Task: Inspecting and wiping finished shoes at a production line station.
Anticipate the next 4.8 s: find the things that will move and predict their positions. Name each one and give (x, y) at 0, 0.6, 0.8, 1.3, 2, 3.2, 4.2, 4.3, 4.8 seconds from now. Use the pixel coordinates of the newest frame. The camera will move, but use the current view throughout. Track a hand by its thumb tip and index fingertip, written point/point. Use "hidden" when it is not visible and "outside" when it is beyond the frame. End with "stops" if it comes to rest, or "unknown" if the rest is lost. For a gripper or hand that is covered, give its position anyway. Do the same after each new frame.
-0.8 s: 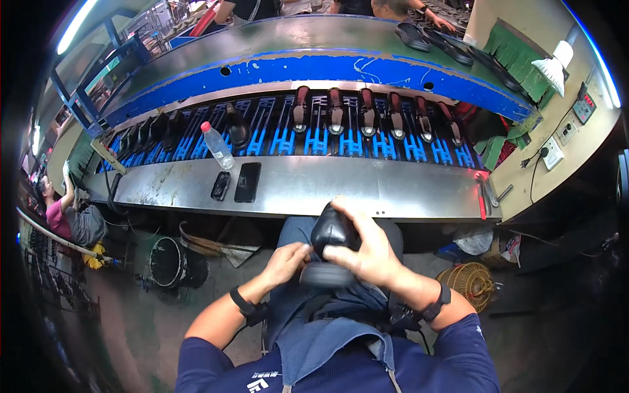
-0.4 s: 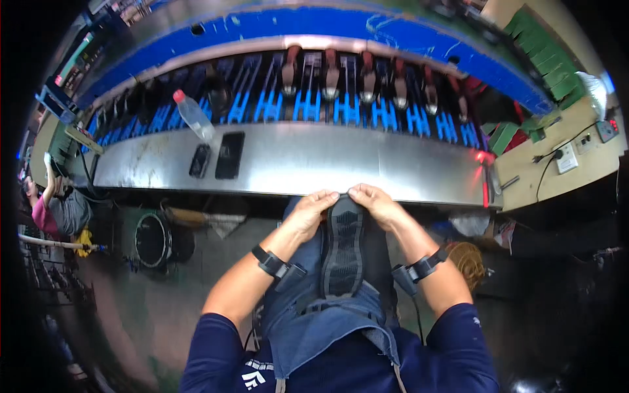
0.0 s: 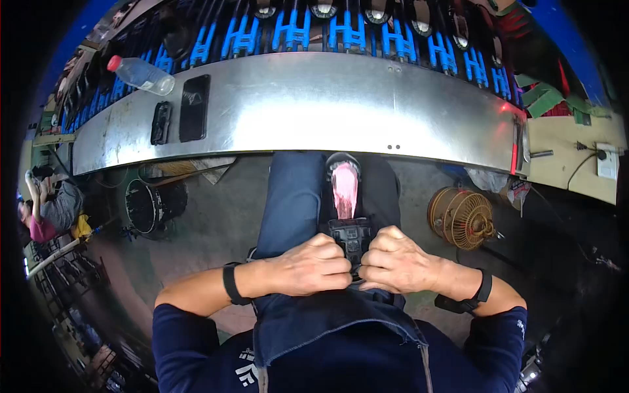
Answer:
black shoe with sole on a green last: (346, 221) (344, 163) (350, 152) hidden (393, 337) hidden hidden hidden (165, 30)
black shoe upper on a green last: hidden hidden hidden hidden hidden hidden (472, 244) (484, 233) (400, 222)
left hand: (338, 288)/(343, 282) (329, 186)/(330, 165) (336, 190)/(340, 170) (345, 297)/(382, 233) (344, 252)/(337, 203) (245, 20)/(235, 13) unknown
right hand: (367, 290)/(368, 276) (350, 185)/(364, 158) (353, 186)/(358, 158) (394, 298)/(364, 267) (454, 257)/(446, 226) (321, 99)/(323, 84) (499, 244)/(483, 220) (513, 238)/(492, 205) (438, 203)/(389, 206)

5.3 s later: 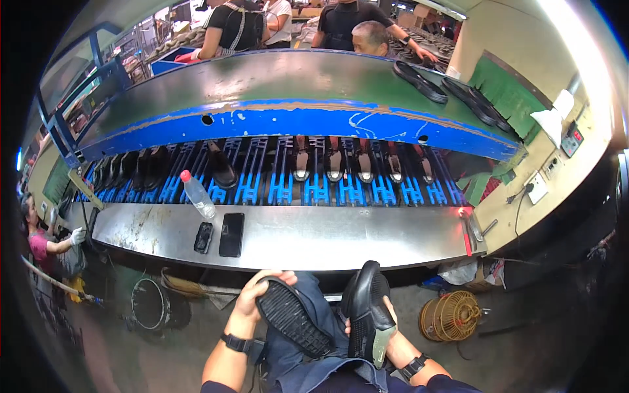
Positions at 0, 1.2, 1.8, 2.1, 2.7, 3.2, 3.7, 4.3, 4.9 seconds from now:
black shoe upper on a green last: (368, 312) (354, 351) (354, 352) (358, 358) (390, 324) (393, 325) (335, 300) (312, 334) (321, 316)
black rubber sole: (293, 316) (335, 330) (336, 334) (342, 339) (373, 306) (385, 303) (342, 285) (324, 302) (339, 314)
left hand: (265, 284)/(281, 272) (331, 318)/(352, 314) (333, 327)/(352, 321) (342, 344)/(353, 319) (379, 337)/(366, 287) (371, 326)/(386, 281) (341, 296)/(326, 268) (288, 309)/(316, 298) (297, 279)/(319, 282)
right hand: (387, 295)/(351, 304) (374, 342)/(344, 340) (369, 343)/(348, 347) (374, 346)/(346, 347) (399, 304)/(368, 302) (403, 301)/(376, 297) (343, 320)/(349, 292) (334, 304)/(323, 279) (355, 347)/(339, 328)

